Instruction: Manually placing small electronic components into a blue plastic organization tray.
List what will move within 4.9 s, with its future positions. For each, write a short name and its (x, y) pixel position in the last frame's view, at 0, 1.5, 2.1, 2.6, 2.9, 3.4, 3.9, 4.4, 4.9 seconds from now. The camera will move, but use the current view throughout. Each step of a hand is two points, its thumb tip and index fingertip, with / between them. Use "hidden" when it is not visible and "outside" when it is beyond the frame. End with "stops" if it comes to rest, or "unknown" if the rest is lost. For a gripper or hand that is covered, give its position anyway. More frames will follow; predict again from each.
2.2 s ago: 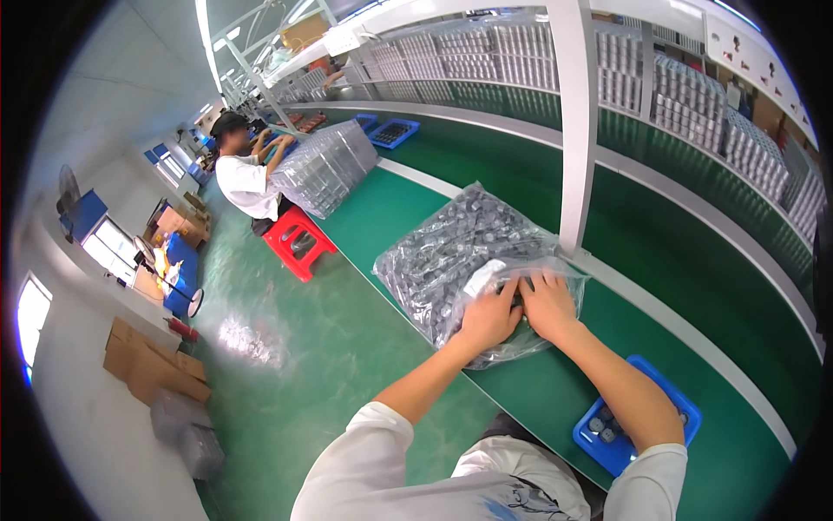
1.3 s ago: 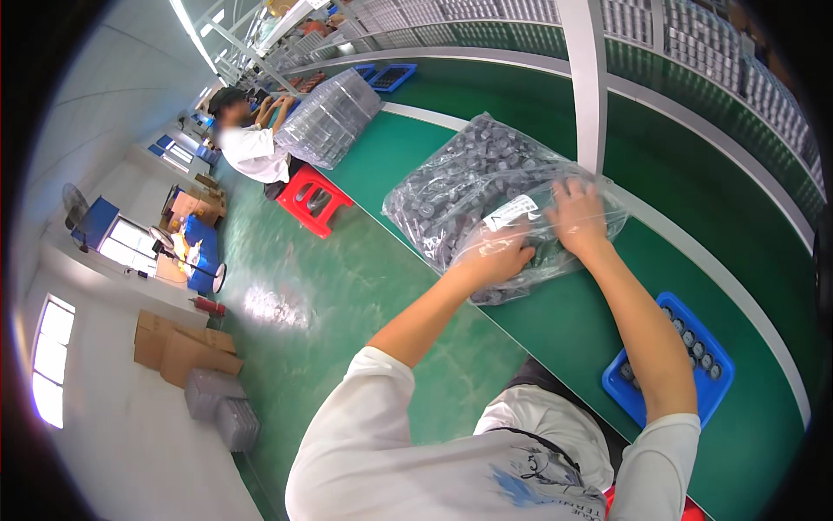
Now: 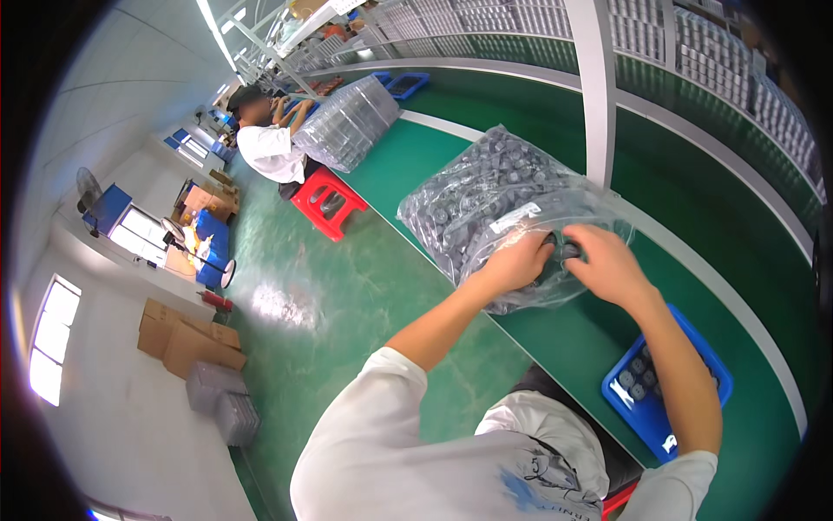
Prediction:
small grey oval component: hidden (602, 315) (604, 324) (605, 322) (611, 327) (650, 392) (644, 400) stops
small grey oval component: (570, 250) (708, 443) (716, 431) (711, 429) (713, 434) (677, 419) (653, 410) stops
left hand: (549, 249)/(552, 234) (597, 330)/(604, 304) (597, 337)/(603, 312) (594, 335)/(598, 323) (597, 336)/(601, 328) (628, 386)/(637, 385) (630, 404)/(631, 401) (633, 400)/(635, 394) (607, 266)/(611, 264)
right hand: (573, 259)/(573, 233) (708, 441)/(714, 430) (711, 432)/(716, 434) (708, 439)/(712, 435) (710, 448)/(712, 443) (675, 432)/(679, 429) (647, 423)/(650, 421) (654, 423)/(656, 418) (717, 432)/(729, 410)

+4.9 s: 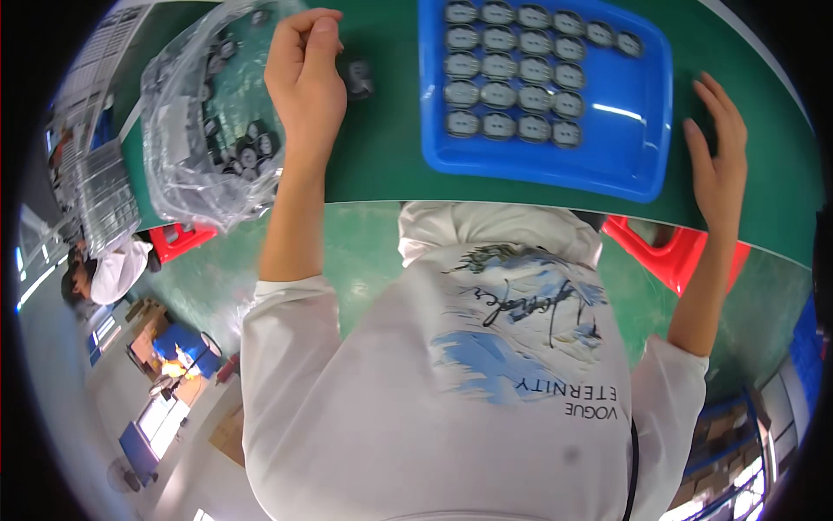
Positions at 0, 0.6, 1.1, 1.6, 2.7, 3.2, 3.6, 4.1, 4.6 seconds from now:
small grey oval component: (359, 87) (341, 81) (372, 109) (529, 65) (614, 60) stops
small grey oval component: hidden (697, 136) (700, 139) (689, 130) (628, 67) (628, 67) hidden hidden hidden
small grey oval component: (359, 70) (360, 71) (417, 31) (417, 31) (417, 31) (417, 31) (417, 31) (384, 10) outside
left hand: (319, 31)/(327, 23) (349, 90)/(338, 72) (370, 118)/(365, 94) (500, 82)/(506, 64) (589, 71)/(595, 61) (413, 13)/outside (243, 93)/(238, 83) (289, 6)/(236, 13) (288, 26)/(279, 18)
right hand: (693, 116)/(693, 80) (692, 140)/(700, 114) (695, 147)/(706, 120) (692, 149)/(698, 140) (643, 84)/(642, 76) (649, 74)/(652, 49) (436, 23)/outside (404, 10)/outside outside

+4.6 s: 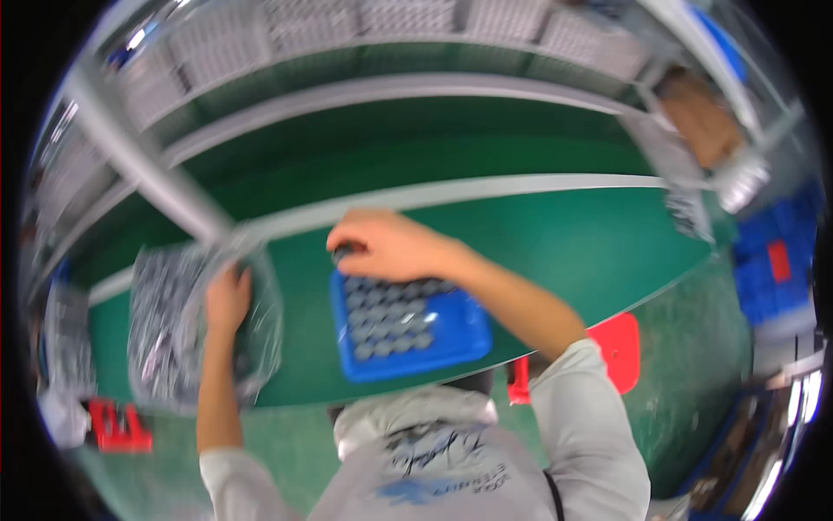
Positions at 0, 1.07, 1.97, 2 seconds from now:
small grey oval component: (344, 250) (507, 277) (464, 301) (463, 302)
left hand: (245, 274)/(238, 263) (355, 316)/(355, 308) (450, 313)/(445, 307) (448, 313)/(443, 307)
right hand: (348, 267)/(342, 248) (514, 289)/(513, 281) (473, 306)/(472, 302) (473, 306)/(471, 302)

